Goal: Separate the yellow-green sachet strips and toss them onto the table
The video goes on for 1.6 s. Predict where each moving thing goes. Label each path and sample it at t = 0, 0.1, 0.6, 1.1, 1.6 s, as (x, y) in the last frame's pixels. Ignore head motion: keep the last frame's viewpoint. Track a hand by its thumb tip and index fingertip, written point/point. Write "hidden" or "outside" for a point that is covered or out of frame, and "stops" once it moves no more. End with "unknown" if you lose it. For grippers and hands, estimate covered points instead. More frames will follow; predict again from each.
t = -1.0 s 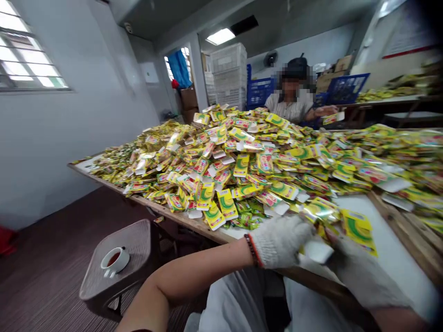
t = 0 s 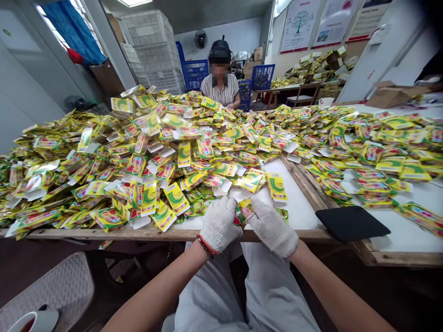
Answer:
yellow-green sachet: (246, 210) (252, 210) (252, 215) (251, 220) (253, 224)
left hand: (235, 224)/(234, 210) (236, 226)/(235, 210) (239, 235)/(229, 215) (232, 235)/(227, 214) (235, 235)/(229, 213)
right hand: (245, 207)/(246, 202) (249, 208)/(250, 201) (251, 209)/(251, 209) (247, 215)/(253, 219) (254, 222)/(253, 226)

